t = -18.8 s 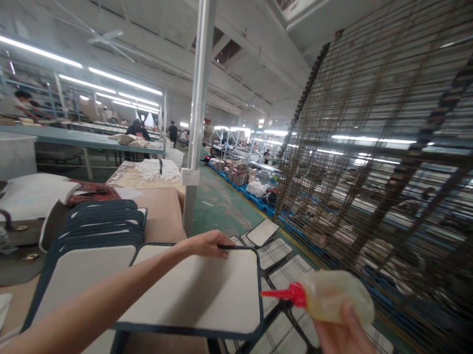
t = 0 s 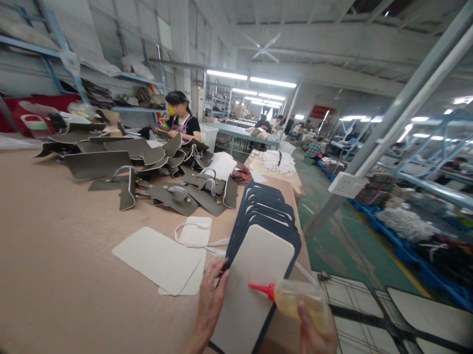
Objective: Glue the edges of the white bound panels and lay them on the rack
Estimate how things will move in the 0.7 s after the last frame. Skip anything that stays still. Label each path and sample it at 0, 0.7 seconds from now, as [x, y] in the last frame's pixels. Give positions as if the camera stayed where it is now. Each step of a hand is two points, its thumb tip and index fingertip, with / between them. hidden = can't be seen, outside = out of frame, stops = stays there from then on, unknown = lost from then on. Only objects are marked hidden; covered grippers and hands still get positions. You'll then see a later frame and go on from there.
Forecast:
glue squeeze bottle with red nozzle: [299, 300] [310, 293]
white panel with dark binding: [250, 287] [259, 278]
right hand: [299, 304]/[313, 295] [326, 297]/[313, 285]

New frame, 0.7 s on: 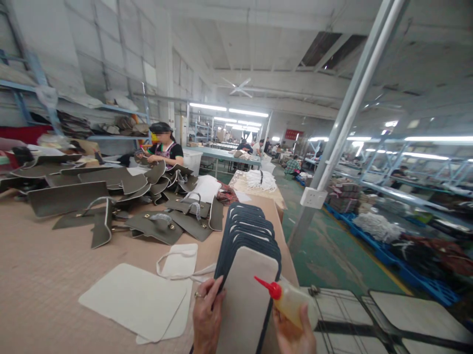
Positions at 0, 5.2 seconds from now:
white panel with dark binding: [246, 298] outside
left hand: [219, 289]/[221, 278] [316, 326]/[303, 321]

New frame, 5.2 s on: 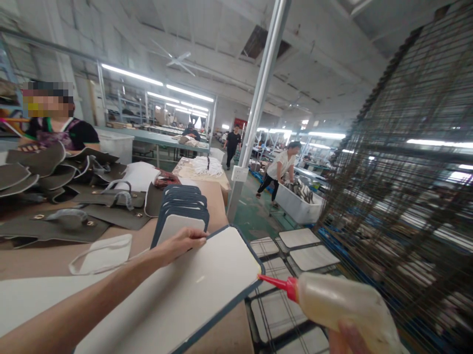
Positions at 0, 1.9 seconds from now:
glue squeeze bottle with red nozzle: [340, 305] [308, 295]
white panel with dark binding: [181, 295] [191, 301]
left hand: [213, 243]/[211, 246] [212, 237]/[210, 236]
right hand: [331, 309]/[349, 298] [303, 301]/[313, 281]

